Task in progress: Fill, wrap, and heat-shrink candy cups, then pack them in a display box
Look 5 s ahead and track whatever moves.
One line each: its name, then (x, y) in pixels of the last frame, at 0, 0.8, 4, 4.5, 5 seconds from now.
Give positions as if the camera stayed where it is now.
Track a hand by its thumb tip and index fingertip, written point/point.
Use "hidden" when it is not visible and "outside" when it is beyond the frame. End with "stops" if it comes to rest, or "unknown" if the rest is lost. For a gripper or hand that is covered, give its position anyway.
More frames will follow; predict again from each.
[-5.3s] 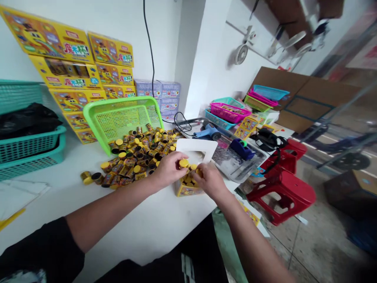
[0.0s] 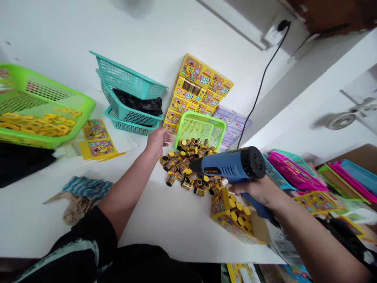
blue heat gun: (230, 166) (232, 165) (238, 150) (237, 149) (224, 129)
left hand: (170, 131)/(170, 132) (170, 132)/(171, 132) (166, 147)/(164, 151) stops
right hand: (232, 186)/(236, 185) (237, 184)/(239, 178) (246, 165)/(248, 161) (249, 165)/(247, 160) (222, 142)/(227, 138)

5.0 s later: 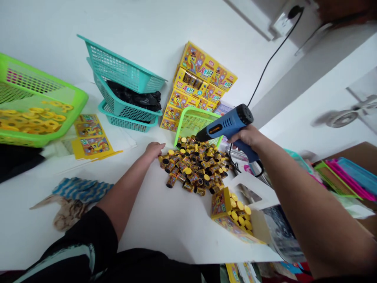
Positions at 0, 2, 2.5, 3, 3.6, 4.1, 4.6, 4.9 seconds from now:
blue heat gun: (227, 126) hidden (274, 194) stops
yellow-lidded candy cup: hidden hidden hidden (194, 182) (209, 203) (235, 206) hidden hidden
yellow-lidded candy cup: hidden hidden hidden hidden (249, 220) (246, 212) hidden hidden
left hand: (165, 145)/(164, 149) (167, 147)/(163, 150) (196, 183)/(197, 175) (200, 176)/(193, 179) (217, 199)/(210, 200) (225, 218)/(232, 213) (220, 228)/(222, 227) (218, 233)/(219, 233)

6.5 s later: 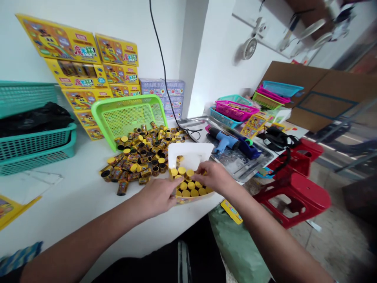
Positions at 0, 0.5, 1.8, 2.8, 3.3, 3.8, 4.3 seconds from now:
left hand: (172, 194)/(182, 179) (170, 194)/(167, 189) (185, 178)/(181, 174) (127, 187)/(128, 180) (134, 185)/(129, 178) (201, 184)/(207, 178) (201, 182)/(201, 177)
right hand: (192, 177)/(197, 175) (187, 188)/(184, 181) (203, 179)/(200, 170) (140, 183)/(138, 182) (138, 207)/(140, 196) (208, 175)/(206, 174) (210, 175)/(204, 168)

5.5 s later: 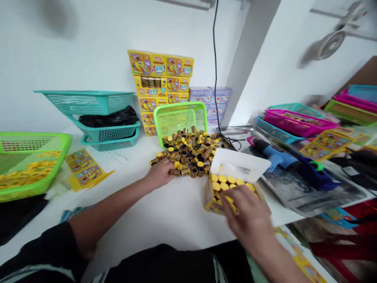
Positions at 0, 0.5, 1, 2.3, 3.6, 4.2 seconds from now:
yellow-lidded candy cup: hidden (166, 181) (171, 170) hidden hidden hidden
yellow-lidded candy cup: hidden hidden (186, 193) (270, 198) hidden hidden
yellow-lidded candy cup: hidden hidden hidden hidden (165, 182) (174, 187)
left hand: (174, 174)/(172, 172) (166, 184)/(165, 182) (181, 176)/(175, 171) (226, 197)/(224, 196) (157, 178)/(161, 169) (173, 191)/(174, 187)
right hand: (223, 196)/(219, 196) (182, 176)/(180, 174) (188, 198)/(187, 187) (259, 197)/(266, 195) (245, 187)/(251, 187) (242, 191)/(243, 190)

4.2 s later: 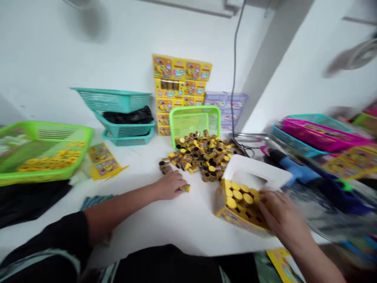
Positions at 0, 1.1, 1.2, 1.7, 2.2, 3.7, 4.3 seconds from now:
yellow-lidded candy cup: hidden (171, 174) (173, 175) (186, 174) (231, 177) hidden hidden
yellow-lidded candy cup: (186, 188) (178, 188) (188, 198) (249, 207) hidden hidden hidden
left hand: (184, 192)/(185, 188) (173, 178)/(171, 175) (174, 179)/(173, 177) (192, 181)/(185, 175) (240, 187)/(233, 180) (255, 219)/(255, 213) (180, 181)/(181, 179)
right hand: (259, 202)/(260, 200) (178, 194)/(178, 185) (185, 201)/(185, 195) (243, 211)/(245, 198) (234, 209)/(239, 201) (275, 226)/(269, 215) (231, 225)/(228, 225)

